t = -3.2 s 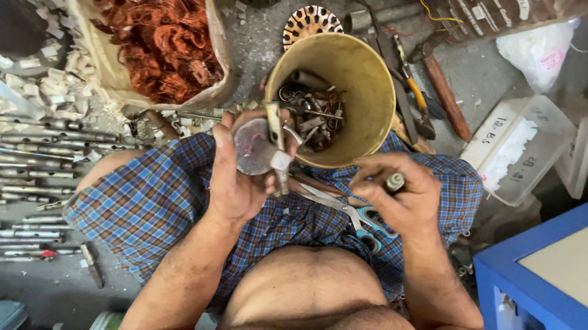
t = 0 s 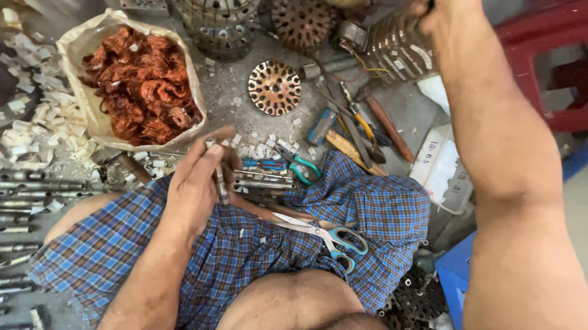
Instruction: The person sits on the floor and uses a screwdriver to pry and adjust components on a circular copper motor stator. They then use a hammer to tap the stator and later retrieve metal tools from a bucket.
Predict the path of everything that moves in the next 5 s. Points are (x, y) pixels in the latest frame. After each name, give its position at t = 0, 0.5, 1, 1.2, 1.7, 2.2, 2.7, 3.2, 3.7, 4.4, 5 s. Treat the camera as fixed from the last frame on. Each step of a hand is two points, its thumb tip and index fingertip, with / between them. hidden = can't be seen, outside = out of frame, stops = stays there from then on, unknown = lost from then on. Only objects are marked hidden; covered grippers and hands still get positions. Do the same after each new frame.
steel motor shaft: (219, 174) (223, 143) (249, 152) (251, 151) (224, 159) hidden hidden hidden (230, 116) stops
steel motor shaft: hidden hidden hidden (308, 136) (303, 170) (316, 143) (338, 113) (352, 129) (340, 219) (328, 257) (304, 235)
round slotted copper-coloured stator: (274, 88) (274, 88) (274, 88) (274, 88) (274, 88) (274, 88) (281, 78) (294, 122) (320, 200) (304, 235) (305, 224)
left hand: (216, 152)/(231, 134) (231, 140)/(239, 124) (229, 139)/(240, 140) (234, 140)/(241, 140) (236, 141)/(237, 148) (250, 131)/(239, 117) (293, 116)/(276, 46) (293, 150)/(299, 109) (320, 268)/(308, 161) (304, 302)/(302, 216) (315, 307)/(285, 196)

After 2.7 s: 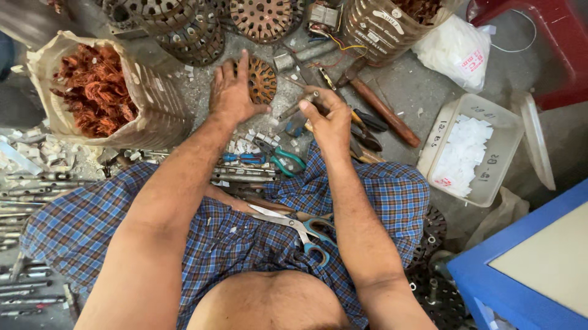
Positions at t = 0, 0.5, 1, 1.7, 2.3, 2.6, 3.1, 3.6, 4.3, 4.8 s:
steel motor shaft: (299, 105) (285, 117) (251, 204) (245, 243) (236, 224) (239, 229) (224, 244) (249, 255) (250, 142) (204, 146)
round slotted copper-coloured stator: (256, 81) (236, 118) (246, 189) (235, 224) (243, 215) (258, 216) (240, 235) (257, 255) (153, 285) (114, 291)
blue-handled scissors: (297, 225) (297, 225) (297, 225) (297, 225) (297, 225) (297, 225) (297, 225) (297, 225) (297, 225) (279, 219)
left hand: (270, 115)/(242, 51) (208, 141)/(239, 105) (217, 251)/(222, 151) (214, 286)/(220, 204) (219, 291)/(203, 185) (234, 284)/(214, 181) (208, 298)/(175, 206) (251, 317)/(208, 240) (98, 314)/(143, 226) outside/(108, 250)
right hand: (301, 104)/(305, 90) (309, 118)/(315, 98) (271, 216)/(276, 204) (252, 247)/(249, 237) (257, 231)/(266, 221) (271, 236)/(275, 225) (252, 250)/(256, 239) (291, 263)/(283, 255) (257, 147)/(265, 143) (286, 225)/(270, 208)

